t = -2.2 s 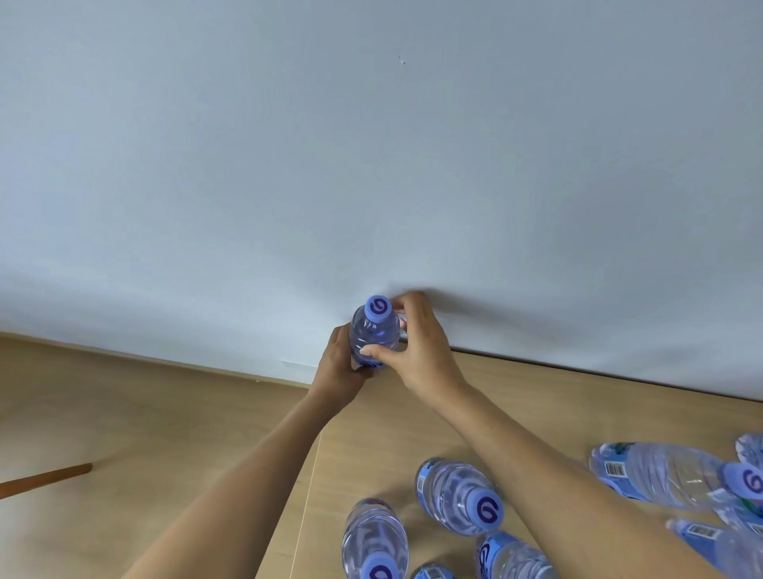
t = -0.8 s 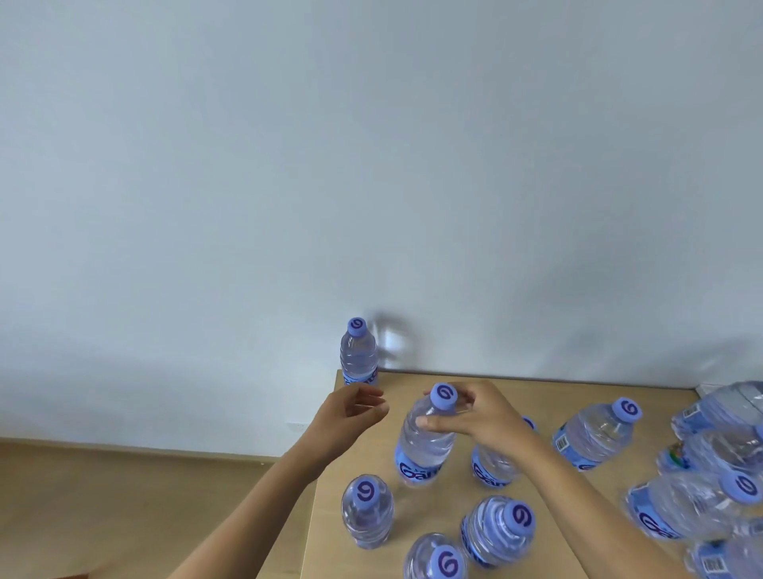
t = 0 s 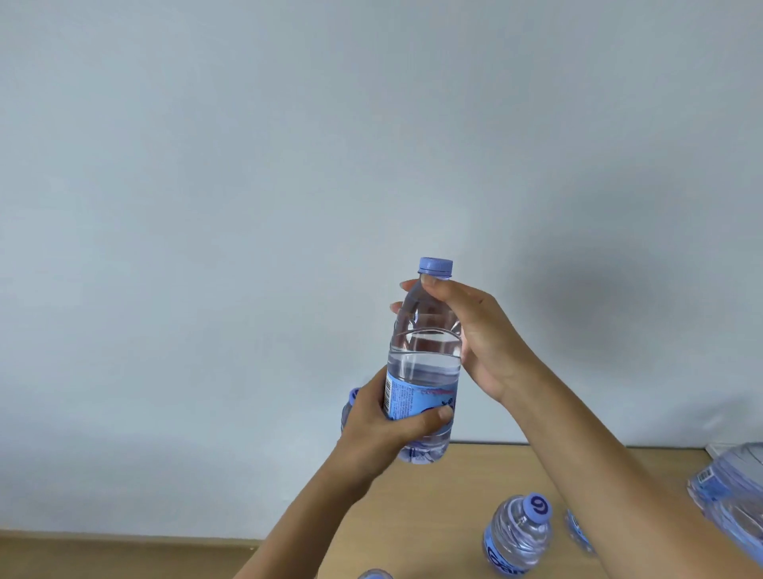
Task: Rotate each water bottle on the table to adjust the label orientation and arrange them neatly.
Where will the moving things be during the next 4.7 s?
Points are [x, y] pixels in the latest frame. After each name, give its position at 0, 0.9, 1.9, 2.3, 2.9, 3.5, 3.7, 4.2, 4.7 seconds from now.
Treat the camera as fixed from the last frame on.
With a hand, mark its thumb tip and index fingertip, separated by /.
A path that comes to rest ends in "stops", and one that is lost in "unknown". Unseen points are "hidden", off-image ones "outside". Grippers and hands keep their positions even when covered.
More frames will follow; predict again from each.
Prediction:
clear water bottle with blue cap and label: [424, 361] [429, 365] [419, 358] [430, 351] [438, 340] [435, 336] [446, 332] [438, 322] [449, 326]
left hand: [449, 415]/[432, 391] [460, 422]/[441, 391] [456, 426]/[427, 386] [460, 432]/[450, 392] [473, 434]/[449, 384] [479, 424]/[440, 375] [481, 429]/[452, 378] [476, 409]/[441, 363] [476, 437]/[453, 377]
right hand: [416, 283]/[402, 294] [404, 313]/[412, 306] [387, 319]/[403, 301] [413, 310]/[405, 294] [416, 297]/[417, 283] [407, 295]/[418, 285] [422, 293]/[423, 274] [413, 274]/[421, 258] [447, 282]/[421, 255]

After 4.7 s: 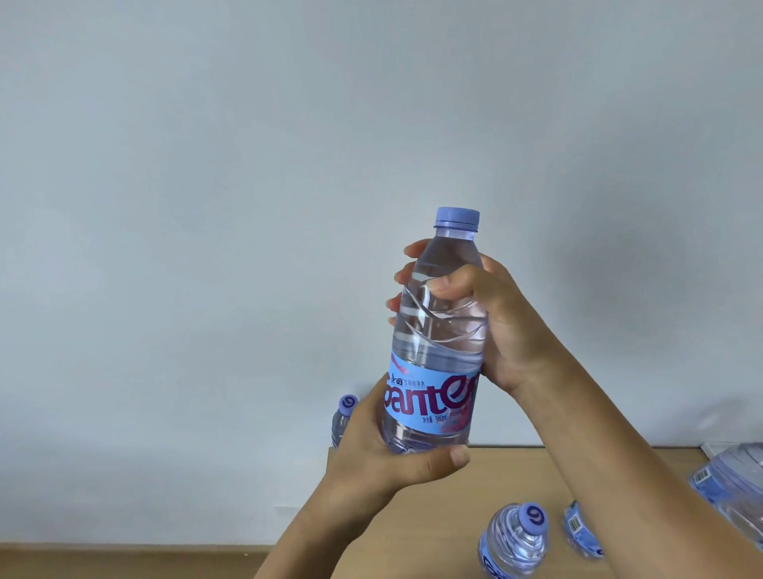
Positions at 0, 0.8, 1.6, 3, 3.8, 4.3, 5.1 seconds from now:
clear water bottle with blue cap and label: [439, 334] [434, 336] [418, 357] [389, 474] [388, 444] [392, 429] [396, 432]
left hand: [467, 456]/[443, 389] [462, 456]/[434, 389] [440, 454]/[415, 403] [400, 528]/[384, 479] [404, 484]/[379, 480] [404, 469]/[392, 471] [461, 470]/[452, 457]
right hand: [434, 291]/[406, 261] [418, 293]/[418, 268] [411, 293]/[403, 299] [379, 472]/[379, 451] [378, 445]/[382, 415] [385, 434]/[391, 405] [460, 477]/[466, 442]

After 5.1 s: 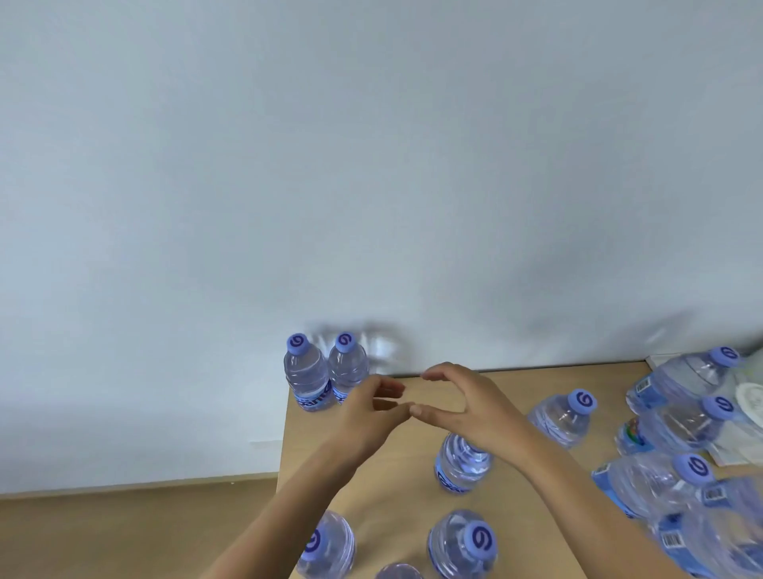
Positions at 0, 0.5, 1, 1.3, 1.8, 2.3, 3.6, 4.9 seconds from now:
clear water bottle with blue cap and label: [464, 458] [462, 457] [487, 378] [529, 303] [551, 255] [555, 248] [556, 231] [547, 211]
left hand: [411, 400]/[404, 389] [424, 414]/[419, 405] [492, 438]/[455, 379] [579, 390]/[543, 322] [627, 327]/[572, 275] [624, 326]/[575, 290] [650, 344]/[592, 295] [630, 330]/[557, 267]
right hand: [408, 407]/[417, 374] [442, 452]/[452, 437] [475, 325]/[482, 341] [535, 175]/[560, 211] [565, 139]/[572, 147] [584, 132]/[587, 125] [578, 126]/[578, 95] [568, 101]/[562, 67]

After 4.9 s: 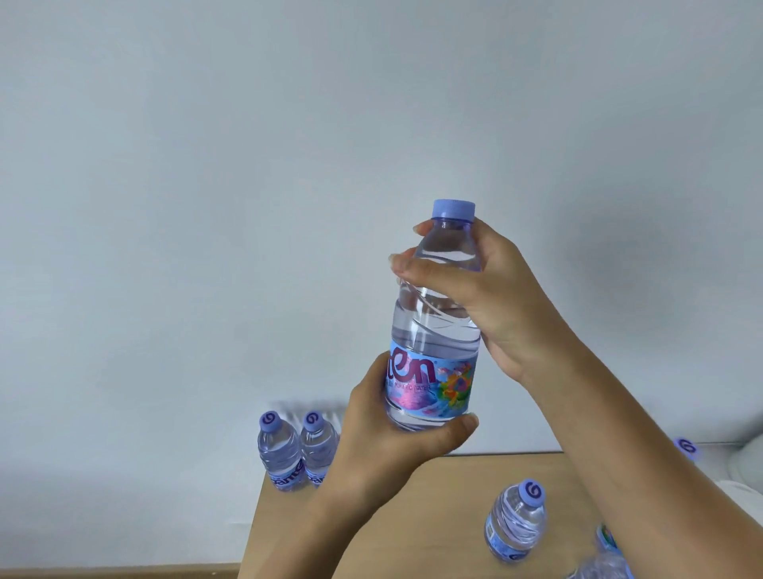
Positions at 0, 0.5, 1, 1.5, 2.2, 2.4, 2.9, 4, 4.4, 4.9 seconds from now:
clear water bottle with blue cap and label: [436, 322] [448, 331] [442, 329] [436, 314] [435, 332] [428, 340] [409, 356] [373, 484] [367, 489] [361, 454]
left hand: [475, 426]/[439, 368] [472, 446]/[458, 381] [481, 440]/[448, 375] [477, 419]/[442, 367] [472, 440]/[457, 388] [467, 440]/[454, 397] [441, 443]/[426, 398] [386, 542]/[366, 489] [385, 535]/[360, 496] [377, 492]/[347, 472]
right hand: [398, 266]/[413, 235] [428, 288]/[429, 251] [414, 281]/[428, 264] [409, 252]/[421, 247] [407, 263]/[411, 258] [412, 264]/[405, 265] [399, 283]/[387, 290] [364, 478]/[366, 462] [361, 492]/[359, 460] [353, 457]/[354, 428]

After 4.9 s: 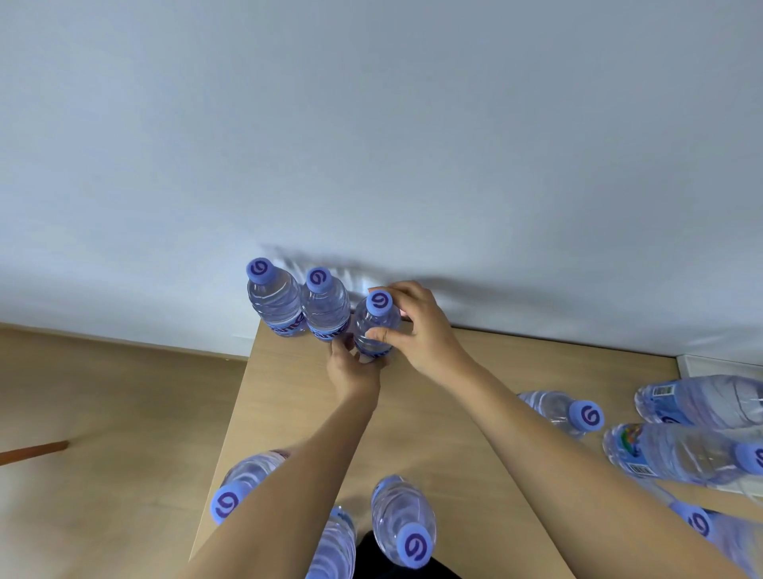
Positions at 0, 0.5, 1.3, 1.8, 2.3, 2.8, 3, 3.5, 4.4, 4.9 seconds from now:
clear water bottle with blue cap and label: [376, 325] [374, 311] [369, 297] stops
clear water bottle with blue cap and label: [403, 519] [403, 519] [403, 519] [402, 521] [410, 497] [503, 437] [534, 435] [523, 360] [518, 338] [526, 338]
left hand: [387, 359]/[355, 332] [382, 346]/[356, 332] [374, 371]/[368, 368] [359, 443]/[356, 432] [345, 474]/[340, 458] [484, 577]/[477, 460] outside/[548, 502] [572, 517]/[517, 403] [597, 511]/[536, 397] [602, 543]/[547, 421]
right hand: [367, 331]/[371, 295] [366, 314]/[384, 287] [387, 408]/[390, 374] outside/[386, 508] [392, 504]/[398, 490] [564, 427]/[522, 442] [640, 404]/[596, 442] [572, 281]/[585, 295] [515, 257]/[579, 242] [559, 278]/[557, 219]

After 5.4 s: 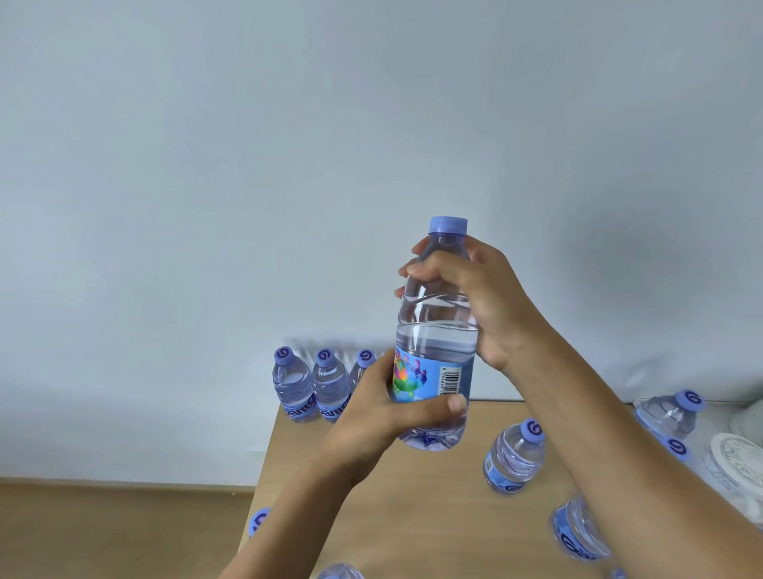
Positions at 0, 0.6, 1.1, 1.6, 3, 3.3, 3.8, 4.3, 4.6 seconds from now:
clear water bottle with blue cap and label: [438, 333] [436, 329] [434, 309] [449, 308] [442, 290] [447, 286] [441, 292] [430, 331] [426, 349]
left hand: [462, 404]/[448, 375] [470, 403]/[439, 357] [462, 390]/[440, 356] [475, 396]/[457, 351] [475, 384]/[437, 335] [477, 394]/[451, 337] [465, 397]/[448, 346] [447, 412]/[436, 372] [443, 428]/[430, 388]
right hand: [412, 275]/[416, 260] [405, 272]/[425, 261] [406, 241]/[419, 232] [423, 258]/[431, 236] [410, 238]/[427, 229] [424, 246]/[429, 227] [417, 252]/[416, 236] [403, 283]/[409, 285] [405, 300]/[418, 307]

